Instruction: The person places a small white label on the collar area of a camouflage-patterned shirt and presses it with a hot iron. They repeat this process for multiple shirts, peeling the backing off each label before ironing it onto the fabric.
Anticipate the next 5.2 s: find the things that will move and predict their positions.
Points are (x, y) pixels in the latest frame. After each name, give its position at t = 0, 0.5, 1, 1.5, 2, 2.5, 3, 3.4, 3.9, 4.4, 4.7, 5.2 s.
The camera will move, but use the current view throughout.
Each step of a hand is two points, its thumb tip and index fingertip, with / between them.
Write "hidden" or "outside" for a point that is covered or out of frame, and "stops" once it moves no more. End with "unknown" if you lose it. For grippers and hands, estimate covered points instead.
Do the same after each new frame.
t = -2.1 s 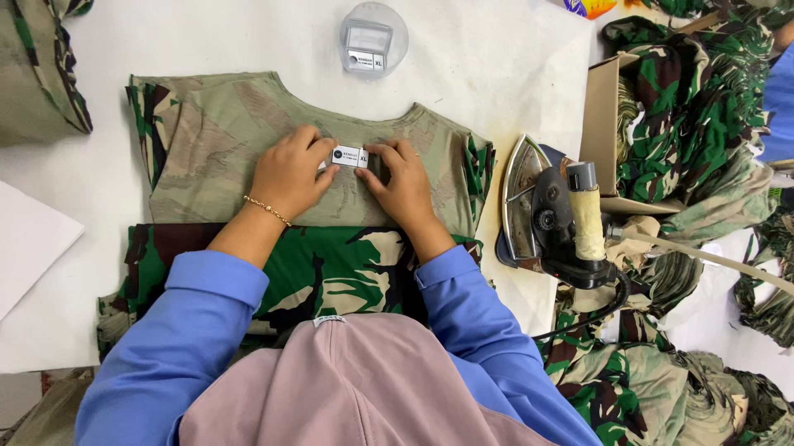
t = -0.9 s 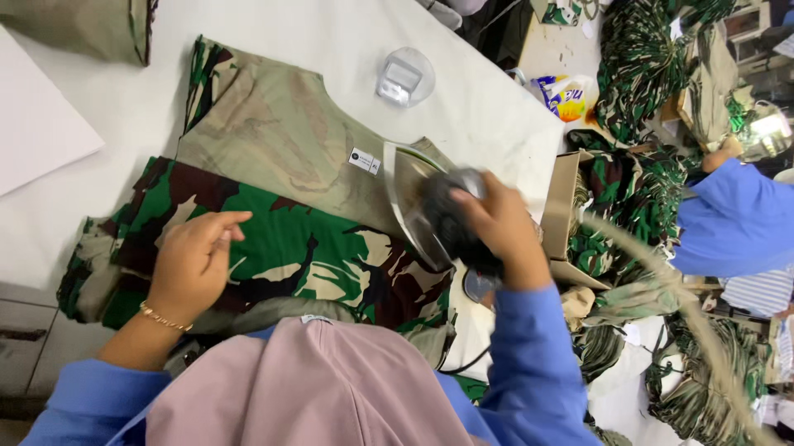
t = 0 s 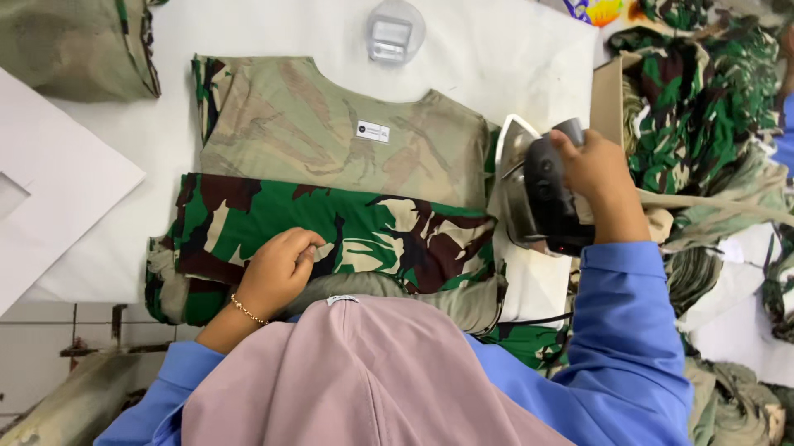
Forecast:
small white label: hidden hidden hidden hidden hidden hidden hidden hidden (327, 134) (362, 179) (365, 193) (364, 130)
camouflage shirt panel: (337, 233) (337, 233) (338, 239) (350, 225) (360, 174) (366, 131) (352, 121) stops
left hand: (310, 251)/(322, 246) (343, 250)/(362, 252) (380, 271)/(381, 252) (297, 248)/(298, 240) (298, 149)/(286, 134) (286, 85)/(286, 79) (311, 174)/(318, 162) (324, 123)/(327, 125) (333, 98)/(357, 85) (356, 174)/(353, 175) (360, 198)/(363, 192) (350, 141)/(345, 115)
right hand: (549, 134)/(576, 145) (404, 265)/(414, 243) (400, 243)/(413, 246) (456, 256)/(452, 251) (430, 155)/(436, 149) (437, 102)/(446, 103) (362, 135)/(354, 103) (363, 133)/(355, 98) (383, 131)/(382, 113) (366, 180)/(371, 158) (373, 194)/(371, 190) (371, 141)/(377, 123)

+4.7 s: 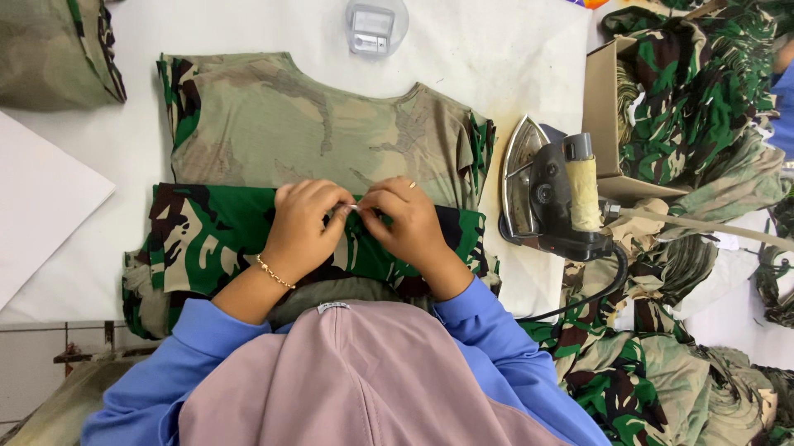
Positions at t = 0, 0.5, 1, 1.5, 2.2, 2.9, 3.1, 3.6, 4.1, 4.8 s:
steam iron: (553, 192) (553, 192) (553, 192) (553, 192) (551, 191) (361, 111) (391, 136) (565, 164) stops
small white label: (352, 207) (351, 138) (351, 132) stops
left hand: (348, 210)/(350, 204) (336, 147)/(330, 119) (332, 143)/(330, 119) (333, 144)/(332, 120) (278, 180)/(274, 162) (282, 203)/(282, 190) (284, 212)/(286, 198) (286, 205)/(287, 182) (285, 126)/(305, 127) (341, 237)/(336, 196)
right hand: (361, 207)/(359, 204) (359, 147)/(364, 127) (357, 145)/(362, 120) (360, 148)/(365, 122) (558, 159)/(569, 163) (322, 64)/(358, 59) (357, 90)/(393, 84) (569, 112)/(597, 122) (507, 159)/(503, 139) (390, 301)/(393, 274)

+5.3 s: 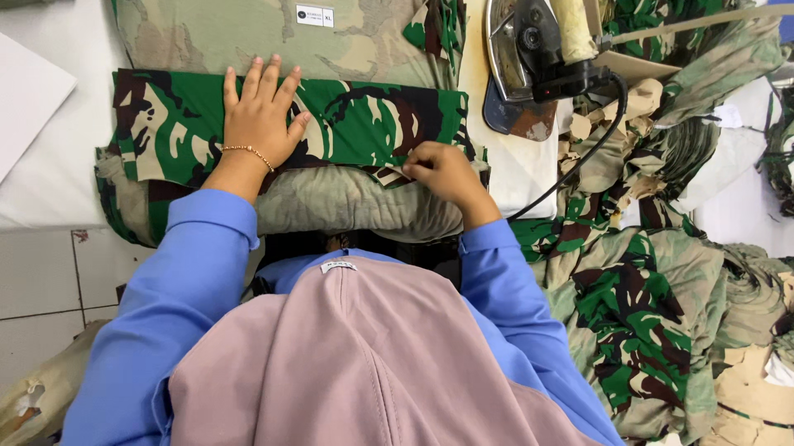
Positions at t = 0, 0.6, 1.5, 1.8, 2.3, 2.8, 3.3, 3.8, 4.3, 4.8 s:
stack of white labels: hidden hidden hidden hidden hidden hidden outside outside (310, 62) (309, 104)
camouflage shirt panel: (310, 124) (309, 120) (301, 79) (301, 25) (293, 14) stops
left hand: (308, 112)/(298, 69) (324, 148)/(304, 130) (202, 50)/(196, 61) outside (283, 26)/(281, 17) outside outside outside (305, 66)/(324, 43) (290, 89)/(323, 78)
right hand: (406, 169)/(410, 171) (410, 115)/(414, 112) (399, 54)/(402, 57) outside (329, 34)/(323, 14) (339, 44)/(346, 3) outside outside (316, 59)/(317, 54) (333, 85)/(317, 91)

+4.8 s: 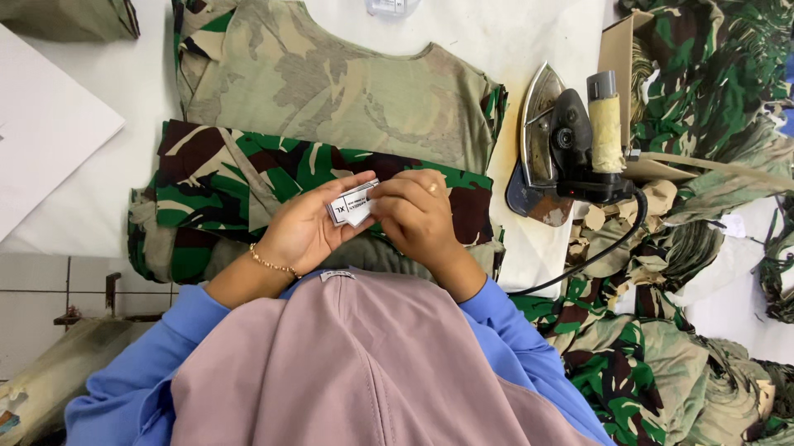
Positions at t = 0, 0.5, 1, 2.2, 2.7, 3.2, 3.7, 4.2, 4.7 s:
steam iron: (573, 139) (573, 139) (573, 139) (573, 139) (566, 130) (532, 139) (386, 76) (563, 150) (567, 149)
small white label: hidden (403, 174) (372, 77) (365, 79) stops
stack of white labels: (354, 204) (339, 212) (314, 99) (339, 81) (257, 100) (231, 166) (286, 175) (277, 224) (333, 208)
left hand: (338, 188)/(369, 173) (344, 212)/(338, 191) (330, 99)/(339, 89) (347, 92)/(346, 62) (277, 95)/(269, 91) (243, 159)/(247, 145) (295, 168)/(302, 164) (299, 219)/(291, 216) (341, 205)/(346, 198)
right hand: (382, 199)/(367, 204) (404, 175)/(410, 139) (368, 77)/(374, 62) (372, 85)/(374, 65) (571, 85)/(596, 52) (544, 88)/(562, 74) (371, 18)/(404, 29) (573, 102)/(598, 119) (385, 225)/(390, 201)

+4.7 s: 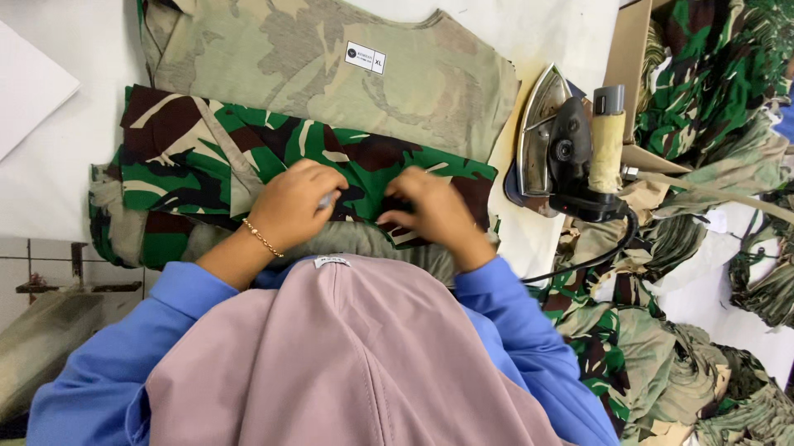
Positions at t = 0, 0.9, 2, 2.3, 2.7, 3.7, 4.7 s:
stack of white labels: (326, 199) (217, 71) hidden hidden hidden (337, 158) (278, 90)
camouflage shirt panel: (316, 167) (345, 119) (350, 63) stops
left hand: (335, 197)/(340, 190) (222, 81)/(230, 68) (305, 45)/(305, 56) outside (315, 57)/(330, 38) (327, 126)/(363, 102) (295, 97)/(288, 82)
right hand: (381, 220)/(388, 195) (491, 130)/(492, 124) (362, 93)/(354, 72) (371, 57)/(386, 4) (437, 79)/(461, 35) (351, 153)/(359, 150) (396, 93)/(401, 81)

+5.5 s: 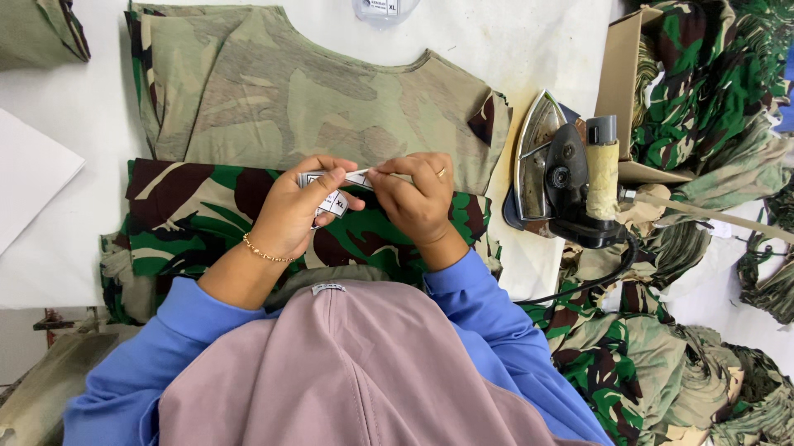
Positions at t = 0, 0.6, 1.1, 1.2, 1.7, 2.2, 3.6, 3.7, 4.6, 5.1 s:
small white label: (361, 177) (362, 176) (367, 186) (368, 188) (367, 191) (361, 197) (362, 196) (360, 193) (359, 198) (320, 187)
stack of white labels: (325, 195) (323, 196) (328, 206) (330, 208) (328, 210) (335, 213) (322, 211) (319, 208) (317, 211) (286, 173)
left hand: (338, 170)/(351, 169) (361, 188)/(354, 178) (370, 200)/(362, 190) (372, 205)/(361, 192) (379, 209)/(363, 195) (378, 215)/(361, 199) (352, 206)/(357, 190) (355, 206)/(353, 189) (355, 206)/(353, 195) (314, 176)/(312, 167)
right hand: (374, 167)/(374, 178) (364, 188)/(366, 182) (376, 188)/(374, 186) (374, 189)/(374, 186) (375, 196)/(374, 187) (374, 195)/(374, 180) (362, 206)/(364, 195) (363, 205)/(363, 197) (368, 204)/(364, 203) (406, 113)/(404, 113)

